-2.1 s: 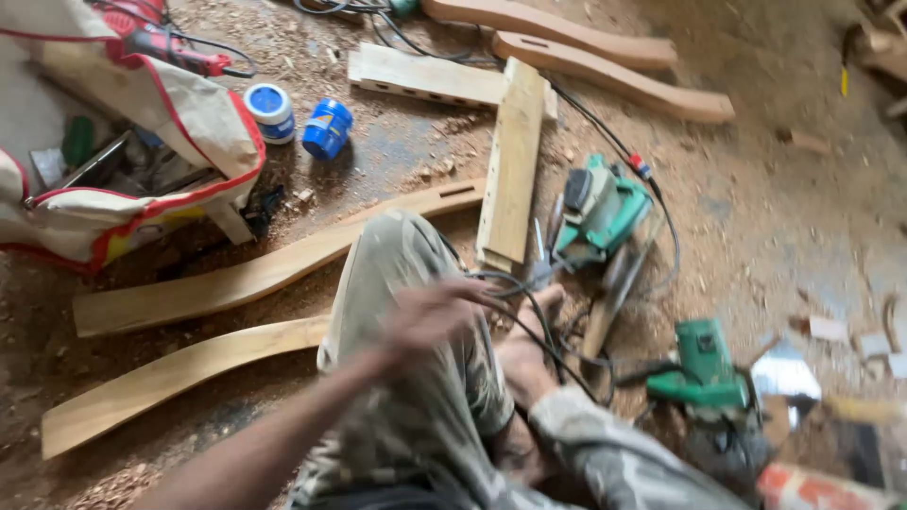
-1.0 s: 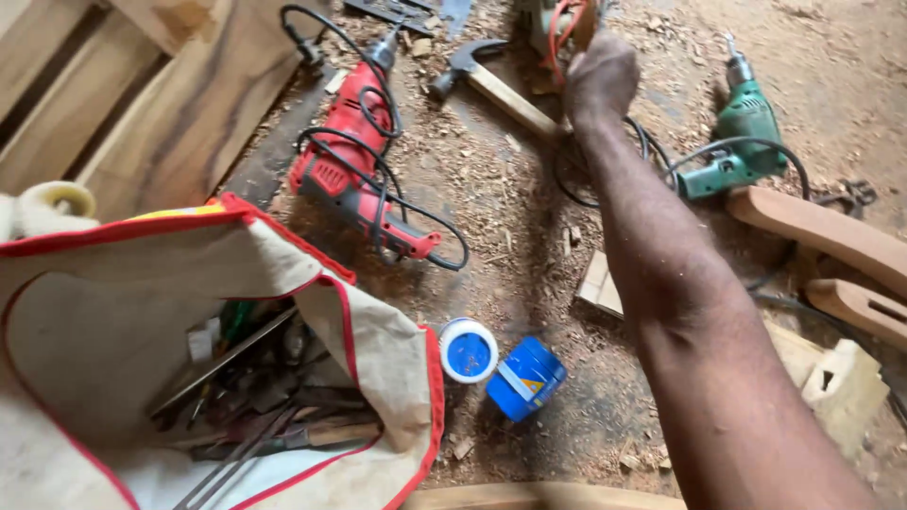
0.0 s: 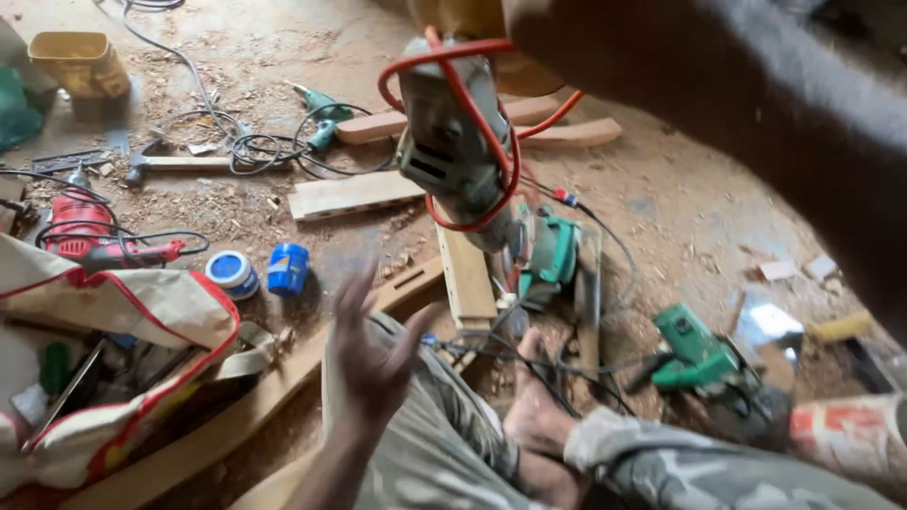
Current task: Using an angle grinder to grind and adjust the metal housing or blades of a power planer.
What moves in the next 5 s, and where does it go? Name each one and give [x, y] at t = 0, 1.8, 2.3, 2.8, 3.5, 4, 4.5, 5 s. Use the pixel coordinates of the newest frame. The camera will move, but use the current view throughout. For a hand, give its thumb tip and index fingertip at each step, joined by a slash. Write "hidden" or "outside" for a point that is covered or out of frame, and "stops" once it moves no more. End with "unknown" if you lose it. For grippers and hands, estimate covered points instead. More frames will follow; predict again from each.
angle grinder: [456, 127] [607, 306] [594, 399] [510, 292] [619, 326] [618, 318] [619, 319] [628, 300]
orange cord with cream plug: [475, 113] hidden [677, 444] [696, 450] [746, 469] stops
left hand: [420, 316]/[363, 274] [543, 326]/[549, 243] [534, 441]/[538, 329] [450, 238]/[520, 232] [529, 285]/[568, 302] [525, 287]/[563, 301] [530, 287]/[566, 303] [577, 290]/[593, 318]

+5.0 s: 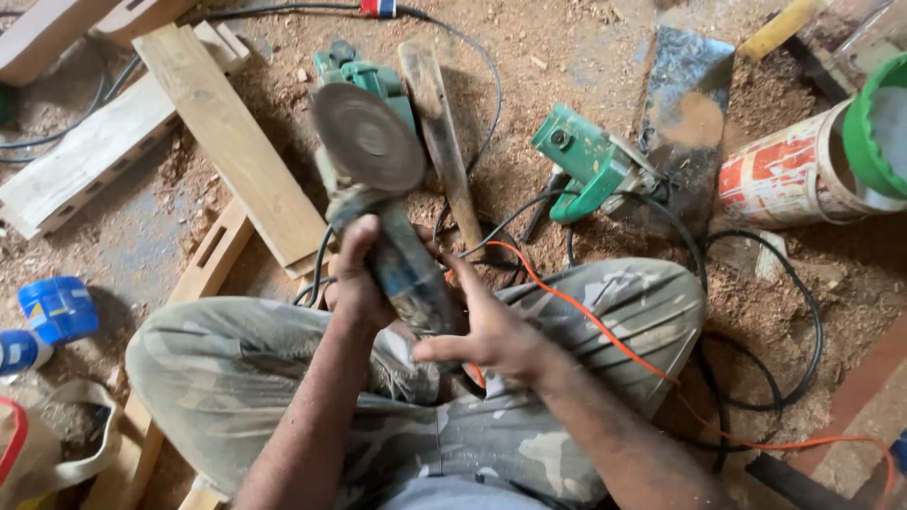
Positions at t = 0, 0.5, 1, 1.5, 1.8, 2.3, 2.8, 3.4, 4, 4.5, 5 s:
angle grinder: [390, 241] outside [484, 22] [484, 22] [484, 22] [484, 22] [484, 22] hidden hidden hidden hidden
green power planer: [371, 85] [371, 85] [371, 85] [371, 85] [371, 85] [347, 141] [414, 278] [392, 353] [395, 345] [399, 336] [390, 335]
red socket on black extension cord: [368, 6] [368, 6] outside [277, 56] [144, 84] [291, 108] [291, 108] hidden hidden hidden hidden
blue plug on black cord: [387, 7] [387, 7] outside [238, 49] [352, 89] [278, 33] [278, 33] hidden hidden hidden hidden
left hand: [366, 218]/[422, 229] [288, 109]/[287, 106] [281, 107]/[292, 109] [277, 58]/[316, 68] [138, 79]/[181, 87] [133, 104]/[136, 95] [306, 223]/[387, 222] [342, 319]/[384, 299] [352, 316]/[390, 310] [374, 330]/[387, 294] [374, 333]/[390, 289]
right hand: [430, 348]/[426, 259] [513, 67]/[538, 65] [394, 12]/[402, 4] [309, 94]/[336, 111] [421, 107]/[434, 104] [347, 132]/[367, 93] [510, 302]/[471, 289] [429, 340]/[442, 300] [413, 305]/[448, 292] [409, 293]/[451, 292] [394, 303]/[449, 291]

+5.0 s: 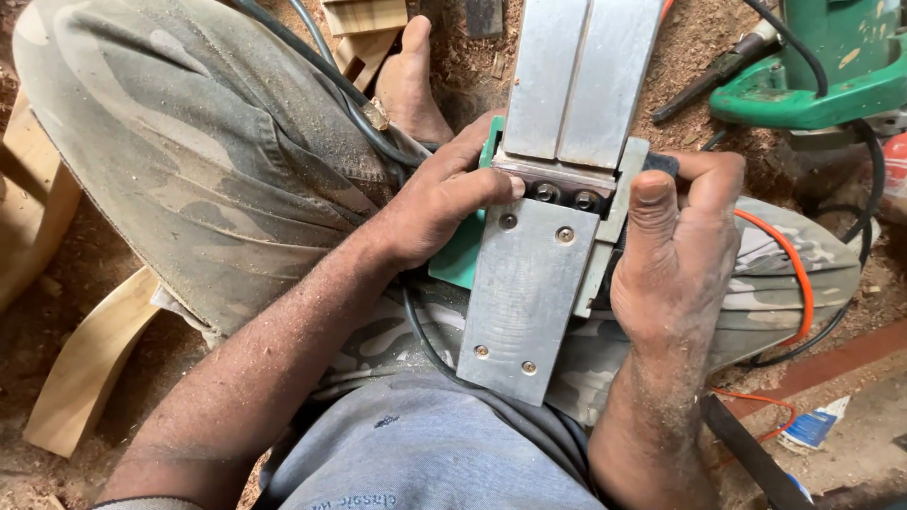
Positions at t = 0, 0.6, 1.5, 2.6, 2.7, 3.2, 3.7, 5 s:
green power planer: [546, 205] [558, 204] [536, 200] [547, 203] [549, 201] [540, 204] [531, 200] [499, 215]
left hand: [515, 188]/[538, 118] [517, 198]/[545, 124] [554, 194]/[530, 125] [540, 173]/[535, 131] [540, 162]/[531, 132] [505, 122]/[526, 125] [476, 102]/[459, 57] [535, 208]/[514, 124]
right hand: [651, 182]/[663, 178] [667, 175]/[661, 180] [619, 181]/[647, 170] [650, 163]/[654, 159] [654, 167]/[650, 159] [640, 160]/[644, 162] [653, 152]/[646, 158] [602, 216]/[631, 174]

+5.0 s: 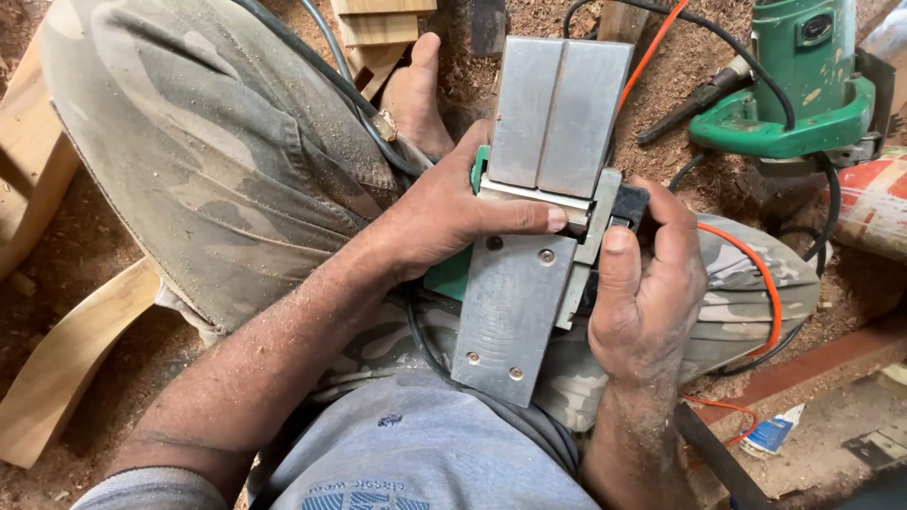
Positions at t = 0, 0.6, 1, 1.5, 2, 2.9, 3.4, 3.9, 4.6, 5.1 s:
green power planer: [534, 227] [554, 219] [555, 215] [542, 220] [533, 302] [509, 311] [560, 214] [566, 219] [573, 224] [577, 225]
left hand: [554, 222]/[525, 144] [533, 192]/[544, 144] [544, 237]/[535, 137] [526, 253]/[549, 133] [465, 314]/[540, 196] [459, 291]/[544, 181] [498, 196]/[524, 184] [509, 166]/[517, 203] [516, 172]/[523, 201] [516, 173]/[524, 198]
right hand: [617, 231]/[637, 194] [644, 215]/[645, 181] [649, 192]/[644, 173] [616, 231]/[671, 175] [501, 368]/[658, 306] [490, 349]/[657, 230] [650, 132]/[630, 109] [624, 172]/[611, 171] stops

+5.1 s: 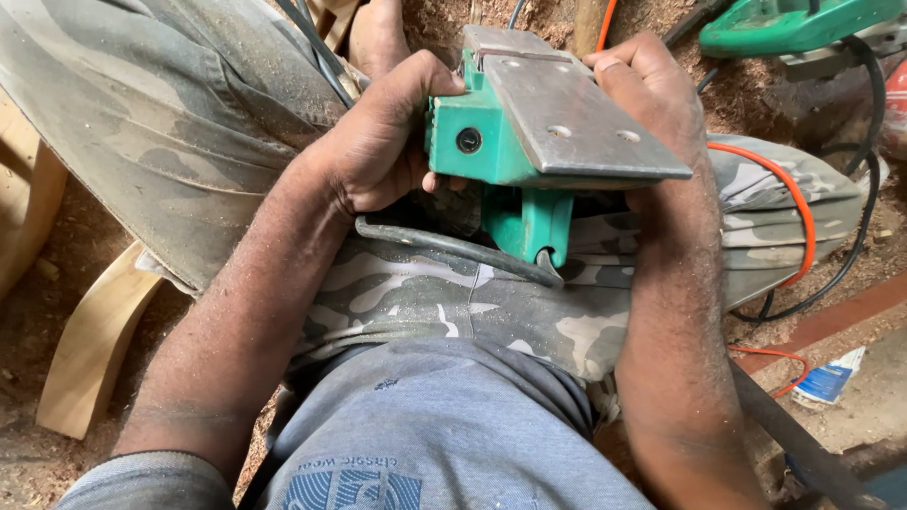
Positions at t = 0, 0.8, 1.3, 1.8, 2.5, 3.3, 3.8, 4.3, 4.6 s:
green power planer: [536, 130] [538, 129] [535, 117] outside outside outside stops
orange cord with cream plug: [798, 198] [798, 198] [798, 198] [798, 198] [798, 198] [758, 143] outside outside [830, 57]
left hand: [454, 80]/[479, 116] [454, 78]/[481, 121] [461, 79]/[493, 83] outside outside outside outside outside outside
right hand: [606, 65]/[587, 74] [606, 64]/[588, 64] [615, 54]/[612, 35] outside outside [623, 138]/[622, 121] outside unknown

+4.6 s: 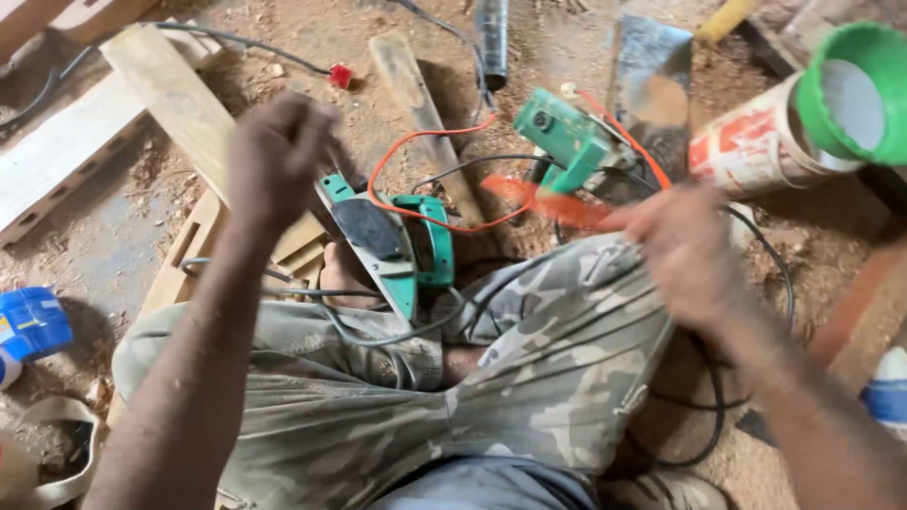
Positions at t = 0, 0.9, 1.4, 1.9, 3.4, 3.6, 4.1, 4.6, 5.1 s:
angle grinder: [492, 35] [492, 35] [492, 35] [492, 35] [492, 35] outside outside outside outside
red socket on black extension cord: [340, 76] [329, 79] [300, 37] [298, 19] [327, 67] stops
orange cord with cream plug: [546, 201] [493, 228] [410, 180] [401, 187] [500, 143] stops
left hand: [334, 113]/[334, 131] [326, 85]/[323, 76] [297, 38]/[297, 31] [293, 21]/[290, 18] [121, 40]/[112, 32] [132, 38]/[129, 32] [215, 39]/[216, 31] [506, 28]/outside [469, 39]/[468, 11]
right hand: [634, 227]/[623, 237] [472, 36]/[489, 35] [326, 30]/[335, 30] [319, 33]/[335, 16] [509, 32]/[502, 20] [480, 2]/outside outside outside outside

